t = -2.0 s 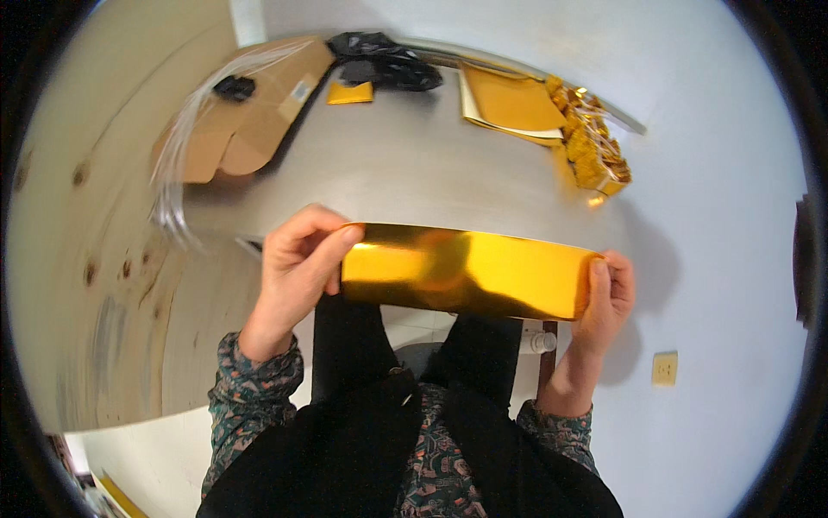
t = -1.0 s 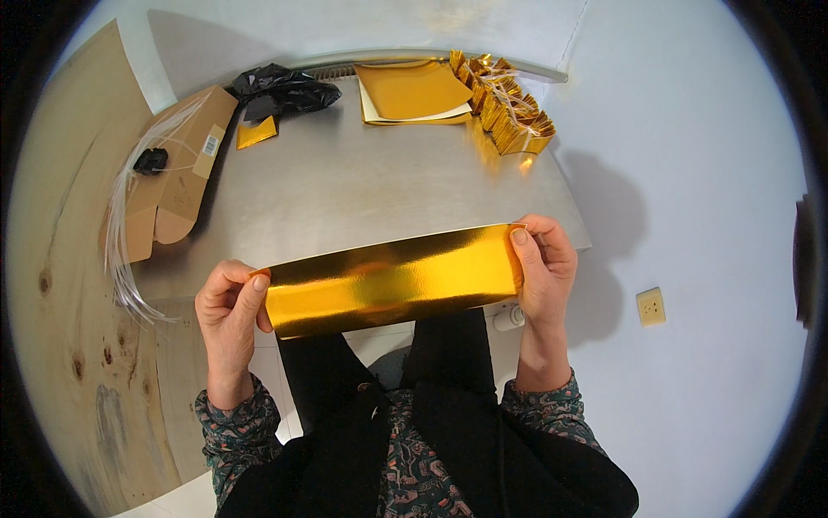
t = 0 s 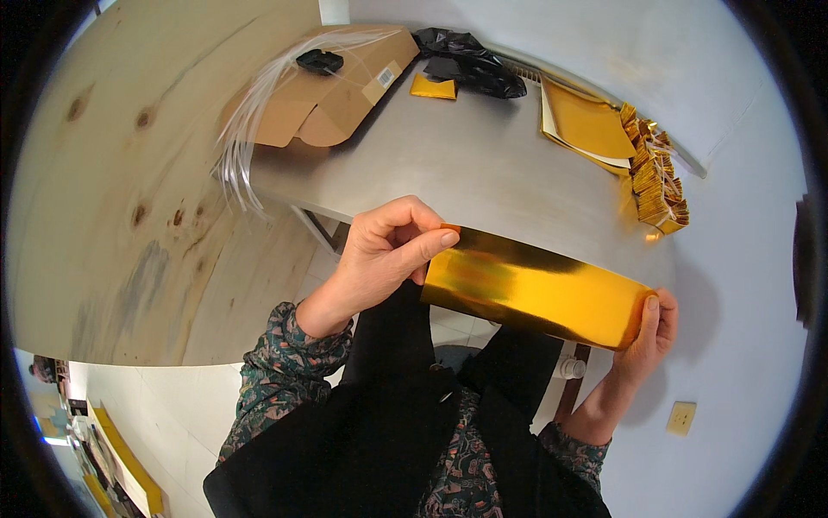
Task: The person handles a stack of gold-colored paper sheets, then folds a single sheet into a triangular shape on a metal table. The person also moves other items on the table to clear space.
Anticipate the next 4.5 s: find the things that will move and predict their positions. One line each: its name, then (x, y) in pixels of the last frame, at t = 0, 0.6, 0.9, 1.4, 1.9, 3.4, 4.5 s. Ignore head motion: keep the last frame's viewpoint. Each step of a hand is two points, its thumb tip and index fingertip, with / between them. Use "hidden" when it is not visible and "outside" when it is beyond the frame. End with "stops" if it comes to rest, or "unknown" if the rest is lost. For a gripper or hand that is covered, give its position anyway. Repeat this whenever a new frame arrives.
folded gold foil paper sheet: (537, 287) (537, 289) (539, 289) (537, 287) (536, 287) (537, 237) (540, 249)
left hand: (448, 236)/(441, 240) (449, 238)/(444, 242) (451, 238)/(444, 244) (450, 235)/(442, 245) (448, 235)/(438, 243) (480, 188)/(471, 185) (517, 246)/(531, 226)
right hand: (652, 300)/(650, 293) (655, 299)/(651, 295) (656, 300)/(651, 296) (652, 299)/(649, 295) (652, 299)/(648, 296) (603, 243)/(604, 250) (602, 249)/(610, 253)

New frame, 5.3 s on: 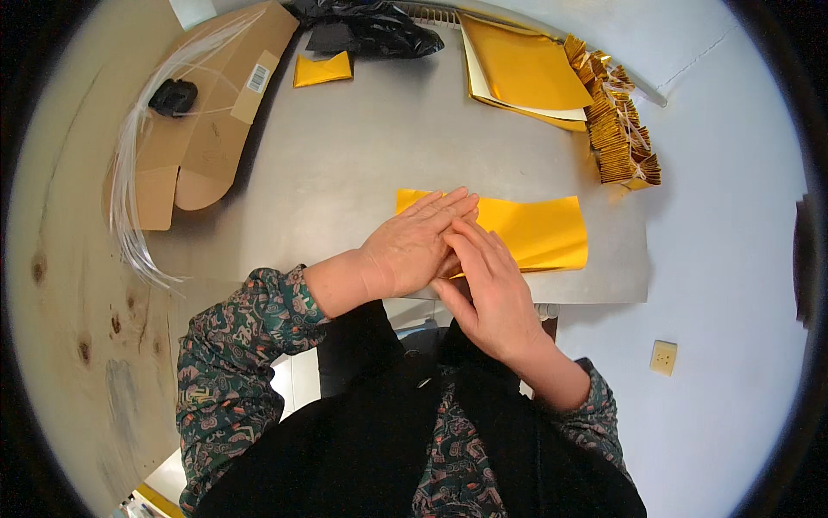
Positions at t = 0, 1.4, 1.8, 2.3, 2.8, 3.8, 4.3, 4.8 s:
folded gold foil paper sheet: (498, 233) (487, 235) stops
right hand: (439, 281)/(450, 232) (503, 260)/(508, 240) (465, 270)/(508, 198) (536, 280)/(586, 212) (580, 257)/(602, 214) unknown

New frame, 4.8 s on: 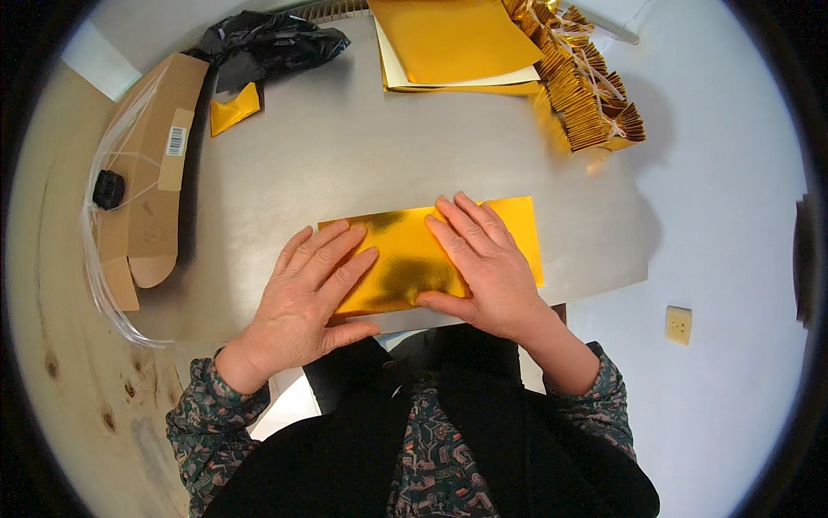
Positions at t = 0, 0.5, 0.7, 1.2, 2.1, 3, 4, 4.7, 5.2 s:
folded gold foil paper sheet: (428, 256) (438, 280) (444, 305) (436, 241) (434, 242) (438, 249) (464, 273) (571, 220) (467, 209)
left hand: (369, 333)/(368, 252) (362, 342)/(382, 278) (363, 334)/(387, 302) (355, 233)/(334, 184) (354, 287)/(368, 231) (349, 293)/(363, 232) (407, 351)/(412, 301) (472, 253)/(477, 230) (391, 297)/(397, 266)

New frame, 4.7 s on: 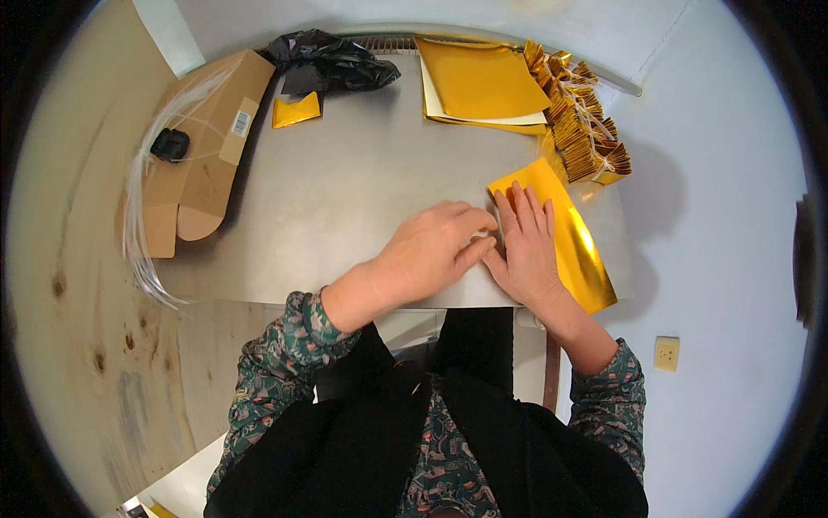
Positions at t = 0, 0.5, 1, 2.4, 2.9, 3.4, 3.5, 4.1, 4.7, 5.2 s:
folded gold foil paper sheet: (565, 233) (484, 215) (478, 234) (479, 227) (479, 227) (477, 226) (477, 226) (483, 226) (489, 223) (489, 221)
left hand: (487, 246)/(492, 229) (414, 283)/(423, 256) (404, 315)/(415, 281) (420, 342)/(417, 270) (424, 344)/(418, 268) (424, 340)/(419, 266) (424, 339)/(417, 266) (415, 336)/(418, 270) stops
right hand: (480, 241)/(505, 192) (464, 310)/(451, 276) (476, 311)/(461, 290) (486, 251)/(495, 248) (490, 249)/(499, 248) (489, 248)/(499, 247) (490, 248)/(499, 247) (484, 251)/(494, 249) (479, 254)/(490, 245) (478, 252)/(482, 238)

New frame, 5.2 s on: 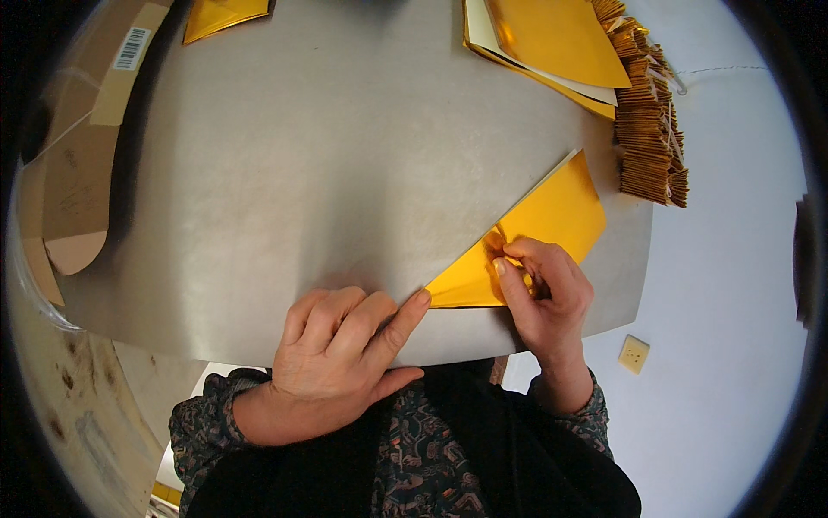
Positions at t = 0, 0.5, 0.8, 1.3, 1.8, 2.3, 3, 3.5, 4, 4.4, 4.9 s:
folded gold foil paper sheet: (530, 233) (538, 229) (544, 224) (544, 216) (538, 218) (529, 221) (535, 228) (542, 228) (540, 230) (537, 232) (539, 239)
left hand: (404, 372)/(417, 297) (402, 358)/(418, 292) (398, 313)/(420, 278) (406, 274)/(429, 262) (393, 247)/(464, 221) (390, 251)/(456, 215) (394, 251)/(473, 215) (436, 301)/(498, 278) (422, 297)/(463, 281) (366, 291)/(406, 275) (385, 304)/(401, 272)
right hand: (501, 264)/(512, 250) (498, 256)/(509, 237) (493, 247)/(503, 227) (483, 240)/(498, 225) (485, 261)/(499, 241) (422, 331)/(438, 282) (520, 318)/(526, 286) (522, 316)/(522, 288) (516, 319)/(518, 284) (523, 313)/(520, 284) (516, 317)/(519, 287)

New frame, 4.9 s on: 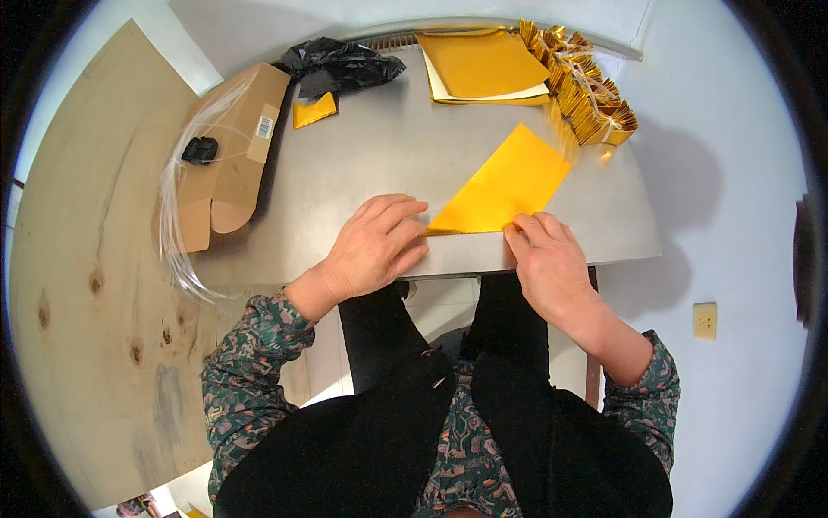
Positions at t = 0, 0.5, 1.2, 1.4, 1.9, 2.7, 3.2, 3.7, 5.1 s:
folded gold foil paper sheet: (506, 186) (476, 191) (475, 230) (474, 228) (476, 218) (484, 211) (481, 211) (484, 212) (489, 217)
left hand: (418, 251)/(423, 225) (487, 293)/(489, 249) (432, 255)/(436, 236) (430, 255)/(434, 236) (420, 267)/(421, 245) (431, 241)/(420, 233) (440, 271)/(436, 243) (457, 316)/(452, 252) (461, 326)/(455, 258)
right hand: (522, 256)/(515, 231) (526, 232)/(524, 227) (496, 273)/(497, 226) (494, 282)/(488, 236) (494, 263)/(496, 249) (499, 241)/(506, 240) (505, 236)/(509, 235) (508, 235)/(513, 234) (514, 236)/(517, 237)

